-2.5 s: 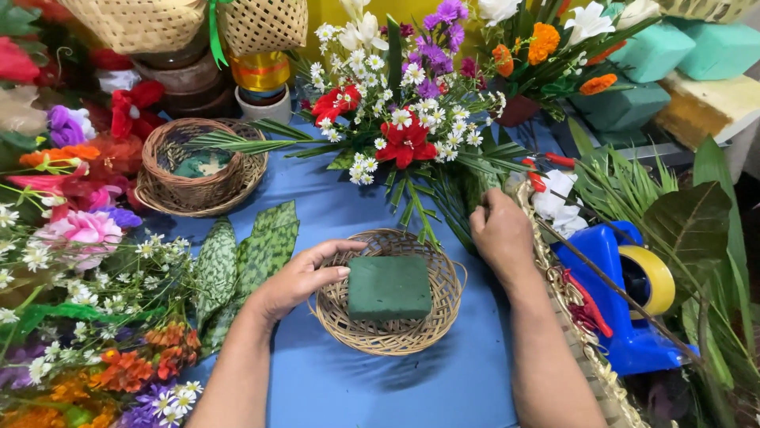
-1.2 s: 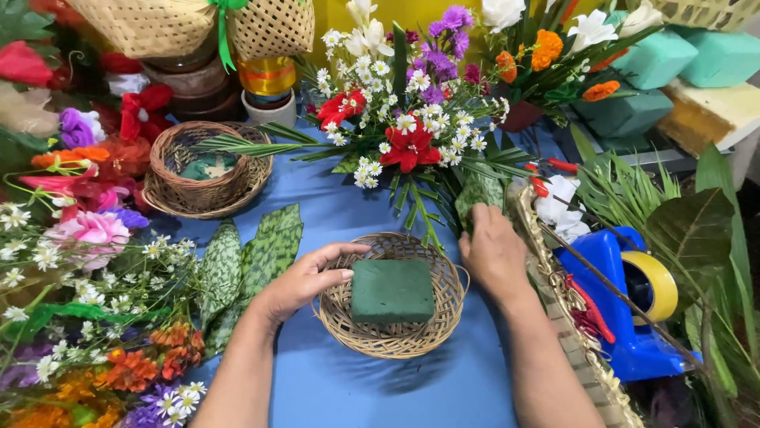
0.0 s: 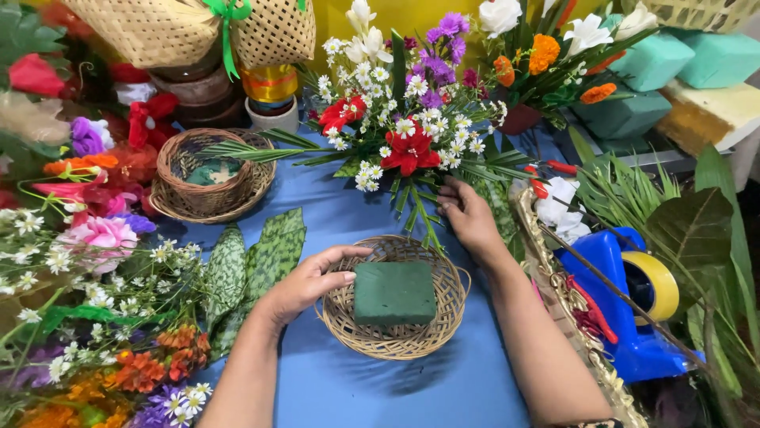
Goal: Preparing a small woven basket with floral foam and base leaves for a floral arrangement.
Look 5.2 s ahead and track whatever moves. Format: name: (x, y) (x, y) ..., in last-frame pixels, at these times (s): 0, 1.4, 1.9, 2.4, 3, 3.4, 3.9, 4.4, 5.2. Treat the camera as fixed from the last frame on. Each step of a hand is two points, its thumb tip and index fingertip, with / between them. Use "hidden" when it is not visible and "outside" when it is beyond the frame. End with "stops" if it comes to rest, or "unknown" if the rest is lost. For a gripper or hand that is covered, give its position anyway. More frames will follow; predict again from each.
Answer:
shallow round wicker basket: (393, 302) (393, 303) (394, 304) (397, 304) (409, 302) stops
red, white and purple flower arrangement: (404, 117) (404, 117) (404, 117) (404, 117) (404, 117) (404, 117) (403, 95) (424, 91) (437, 86)
left hand: (354, 275)/(369, 249) (352, 276)/(367, 250) (354, 276)/(369, 250) (352, 270)/(367, 242) (357, 225)/(352, 196) (355, 182)/(346, 166) (356, 172)/(350, 162) (385, 162)/(374, 153) (406, 161)/(385, 151)
right hand: (446, 207)/(444, 179) (397, 182)/(417, 174) (453, 222)/(456, 203) (451, 219)/(451, 199) (419, 202)/(426, 186) (433, 209)/(448, 209) (426, 203)/(439, 183) (430, 209)/(441, 185) (434, 198)/(444, 171)

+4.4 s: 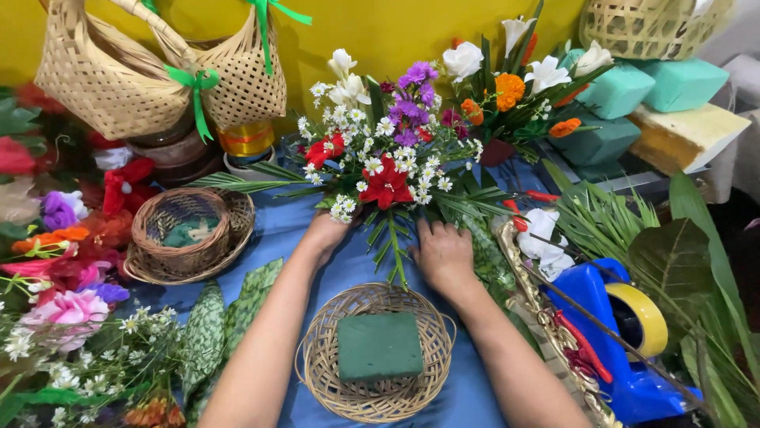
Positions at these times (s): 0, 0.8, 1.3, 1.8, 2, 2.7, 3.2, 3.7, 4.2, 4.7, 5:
red, white and purple flower arrangement: (382, 152) (391, 149) (390, 149) (398, 153) (395, 153) (402, 155) (400, 157) (401, 156) (402, 151) (398, 156) (398, 156)
left hand: (364, 208)/(354, 197) (383, 207)/(364, 195) (384, 211)/(365, 198) (381, 210)/(363, 196) (384, 211)/(367, 196) (395, 216)/(380, 199) (398, 220)/(383, 204) (395, 219)/(382, 203) (386, 217)/(377, 202) (368, 250)/(358, 230) (358, 275)/(351, 251)
right hand: (413, 250)/(422, 225) (417, 238)/(425, 211) (408, 232)/(424, 209) (405, 235)/(427, 217) (404, 234)/(425, 217) (406, 225)/(433, 210) (409, 230)/(412, 208) (410, 237)/(422, 210) (422, 240)/(416, 235) (429, 236)/(428, 223) (442, 245)/(432, 229)

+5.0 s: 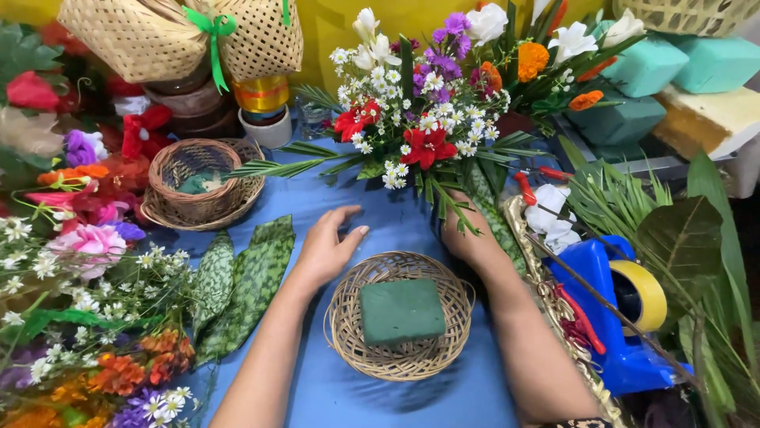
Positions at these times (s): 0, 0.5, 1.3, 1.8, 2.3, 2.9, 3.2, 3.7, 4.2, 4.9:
shallow round wicker basket: (400, 319) (400, 319) (400, 319) (400, 319) (397, 322) (389, 323) (388, 323) (387, 322) (386, 325) (368, 311)
dark green floral foam block: (403, 310) (403, 310) (403, 310) (403, 310) (398, 314) (392, 315) (391, 315) (389, 315) (389, 317) (364, 289)
trimmed green palm leaf: hidden hidden hidden hidden hidden hidden hidden (478, 237) (510, 231) (333, 308)
left hand: (364, 230)/(359, 208) (356, 260)/(355, 237) (345, 264)/(354, 246) (346, 267)/(355, 247) (346, 289)/(365, 258) (346, 284)/(355, 281) (347, 280)/(353, 281) (351, 282)/(365, 271) (350, 284)/(363, 272) (335, 267)/(348, 257)
right hand: (449, 209)/(441, 193) (454, 250)/(441, 220) (467, 248)/(472, 235) (454, 263)/(475, 231) (443, 255)/(437, 246) (449, 257)/(464, 257) (454, 256)/(468, 258) (459, 261)/(470, 259) (460, 262)/(454, 245) (393, 308)/(383, 290)

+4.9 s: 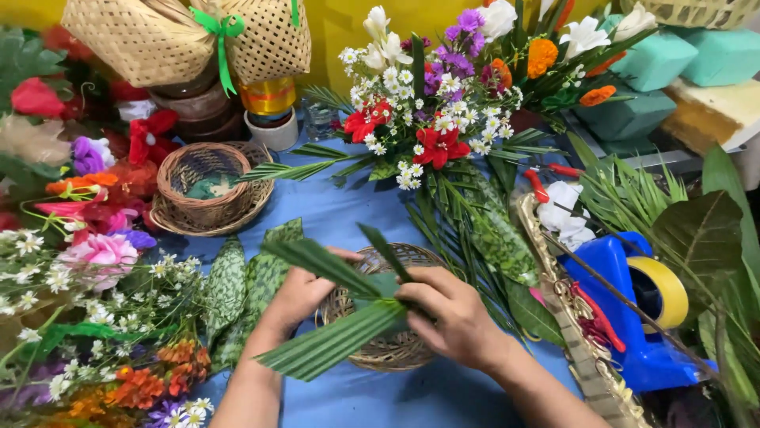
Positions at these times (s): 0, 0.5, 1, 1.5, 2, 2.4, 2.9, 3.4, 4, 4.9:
shallow round wicker basket: (386, 314) (380, 312) (381, 310) (388, 311) (381, 299) (377, 300) (376, 299) (370, 299) (376, 298) (365, 287)
dark green floral foam block: (380, 291) (378, 310) (374, 310) (392, 305) (387, 290) (387, 278) (385, 280) (380, 289) (378, 287) (366, 279)
trimmed green palm leaf: (350, 311) (335, 276) (323, 275) (333, 274) (327, 265) (323, 270) (317, 254) (302, 244) (293, 244) (279, 245)
left hand: (348, 270)/(361, 259) (347, 275)/(363, 243) (357, 292)/(358, 240) (356, 284)/(365, 245) (346, 269)/(357, 239) (350, 296)/(349, 237) (344, 274)/(352, 247) (322, 260)/(339, 246) (310, 262)/(331, 244) (293, 262)/(312, 243)
right hand: (410, 309)/(401, 292) (390, 280)/(383, 268) (380, 283)/(371, 265) (436, 263)/(431, 238) (407, 318)/(411, 239) (409, 307)/(408, 236) (408, 312)/(403, 237) (400, 331)/(405, 240) (423, 325)/(426, 236) (440, 298)/(440, 234)

